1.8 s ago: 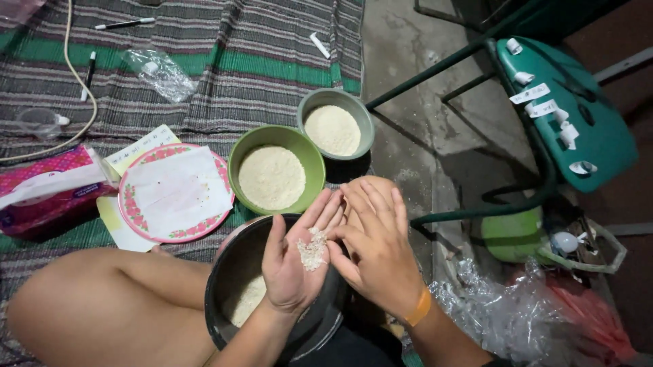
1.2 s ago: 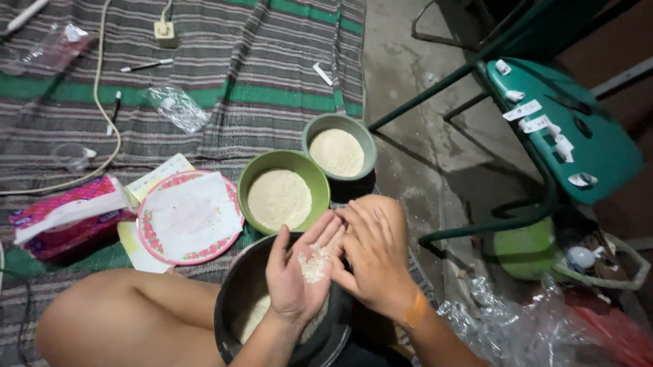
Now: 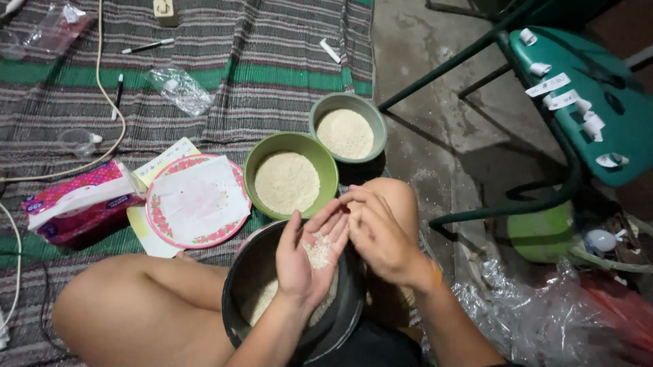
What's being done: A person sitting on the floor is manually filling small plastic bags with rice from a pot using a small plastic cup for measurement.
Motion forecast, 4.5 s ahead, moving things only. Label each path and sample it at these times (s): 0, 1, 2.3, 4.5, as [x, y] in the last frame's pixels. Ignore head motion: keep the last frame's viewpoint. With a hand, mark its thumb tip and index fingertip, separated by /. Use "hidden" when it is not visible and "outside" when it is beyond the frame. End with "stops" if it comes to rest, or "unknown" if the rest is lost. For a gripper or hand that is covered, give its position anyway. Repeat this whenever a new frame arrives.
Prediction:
left hand: [296, 213]/[338, 203] [295, 202]/[325, 196] [282, 132]/[293, 136] [260, 162]/[260, 173]
right hand: [351, 233]/[352, 232] [209, 146]/[223, 148] [312, 291]/[313, 286] [309, 284]/[306, 271]

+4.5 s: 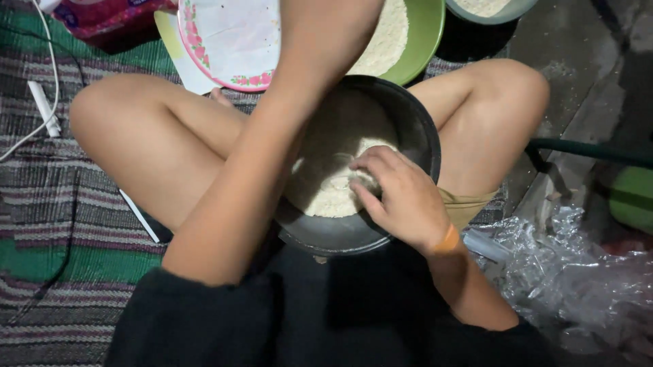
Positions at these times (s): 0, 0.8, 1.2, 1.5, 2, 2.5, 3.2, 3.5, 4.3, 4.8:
small clear plastic cup: [362, 178] [409, 173] [392, 189] [409, 180] [404, 170] hidden hidden hidden hidden hidden
handful of white rice: hidden hidden [368, 191] [360, 192] [313, 168] [312, 163] [327, 163] [325, 164] [331, 167] [332, 166]
left hand: outside/[345, 1] [330, 127]/[395, 109] [334, 120]/[427, 135] [330, 116]/[431, 132] [241, 96]/[369, 82] [248, 97]/[362, 79] [275, 100]/[379, 86] [271, 103]/[375, 84] [313, 114]/[376, 84] [314, 113]/[381, 86]
right hand: [354, 186]/[355, 170] [416, 208]/[442, 219] [386, 223]/[424, 230] [412, 222]/[448, 224] [420, 187]/[429, 176] [385, 154]/[392, 141] [330, 185]/[326, 170] [338, 182]/[337, 166] [352, 172]/[347, 163] [363, 177]/[359, 168]

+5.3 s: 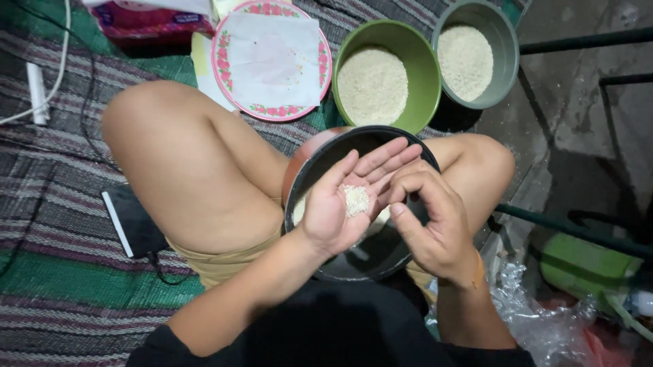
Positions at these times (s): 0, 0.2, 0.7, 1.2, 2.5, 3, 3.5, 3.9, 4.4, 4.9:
handful of white rice: [354, 200] [355, 200] [344, 212] [352, 216] [380, 173] [375, 173] [369, 173] [370, 174] [367, 173] [366, 177]
left hand: [352, 153]/[402, 143] [351, 150]/[399, 149] [344, 167]/[391, 163] [357, 173]/[406, 167] [383, 128]/[446, 97] [377, 131]/[434, 99] [370, 130]/[423, 101] [370, 133]/[423, 105] [369, 130]/[423, 103] [368, 137]/[422, 109]
right hand: [395, 211]/[392, 204] [399, 160]/[393, 170] [309, 76]/[311, 67] [377, 100]/[370, 88] [389, 208]/[390, 192] [379, 198]/[384, 185] [397, 187]/[401, 179] [373, 206]/[382, 195] [376, 204]/[375, 192] [365, 206]/[375, 200]

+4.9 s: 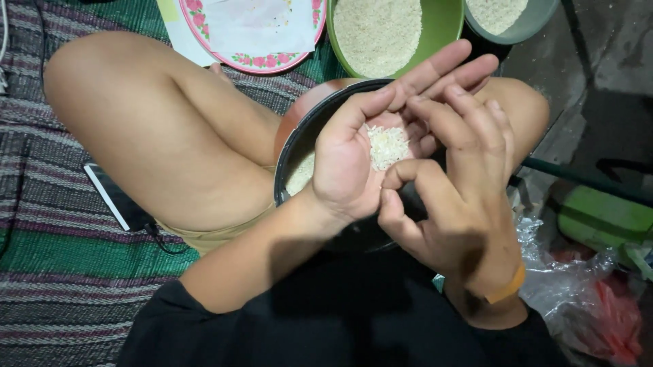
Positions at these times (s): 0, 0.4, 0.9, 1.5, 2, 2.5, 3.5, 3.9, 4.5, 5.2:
handful of white rice: [387, 147] [349, 177] [342, 176] [345, 169] stops
left hand: [393, 94]/[468, 51] [349, 134]/[408, 102] [343, 124]/[408, 107] [345, 120]/[408, 100] [346, 127]/[409, 102] [342, 123]/[404, 97] [344, 123]/[406, 99] [343, 128]/[404, 103] stops
right hand: [384, 184]/[398, 176] [415, 58]/[422, 70] unknown

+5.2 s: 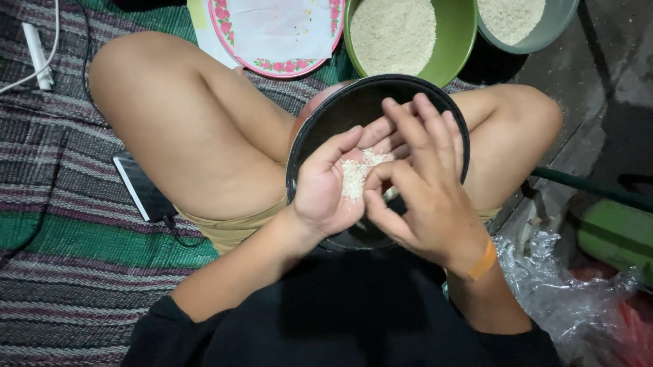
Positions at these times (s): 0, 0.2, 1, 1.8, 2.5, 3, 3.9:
handful of white rice: [357, 175] [363, 175] [361, 177] [362, 185] [366, 192] [383, 206] [335, 201]
left hand: [357, 133]/[410, 113] [358, 134]/[412, 114] [357, 137]/[411, 116] [358, 142]/[414, 118] [366, 151]/[423, 133] [391, 164]/[443, 148] [333, 158]/[384, 143]
right hand: [367, 195]/[378, 185] [390, 190]/[393, 184] [412, 172]/[401, 177] [482, 146]/[460, 162] [471, 118]/[401, 103] [461, 122]/[397, 114] [521, 129]/[472, 96]

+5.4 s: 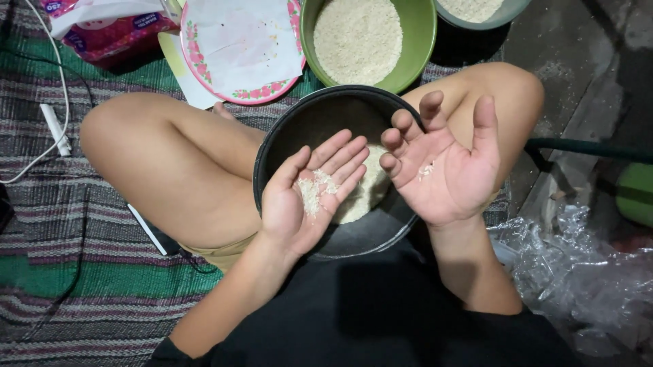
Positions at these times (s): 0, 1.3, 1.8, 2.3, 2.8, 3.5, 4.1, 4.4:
handful of white rice: [314, 192] [331, 171] [343, 188] [359, 184] [394, 173] [398, 173] [399, 171] [395, 168]
left hand: [304, 150]/[347, 134] [311, 142]/[360, 85] [326, 159]/[380, 113] [294, 139]/[349, 104] [353, 187]/[346, 145] [398, 205]/[410, 182] [404, 210]/[419, 189] [406, 205]/[415, 175]
right hand: [485, 98]/[437, 99] [401, 113]/[312, 110] [400, 117]/[335, 112] [399, 126]/[341, 121] [443, 121]/[364, 114] [463, 120]/[369, 114] [463, 112]/[364, 107] [458, 112]/[362, 108]

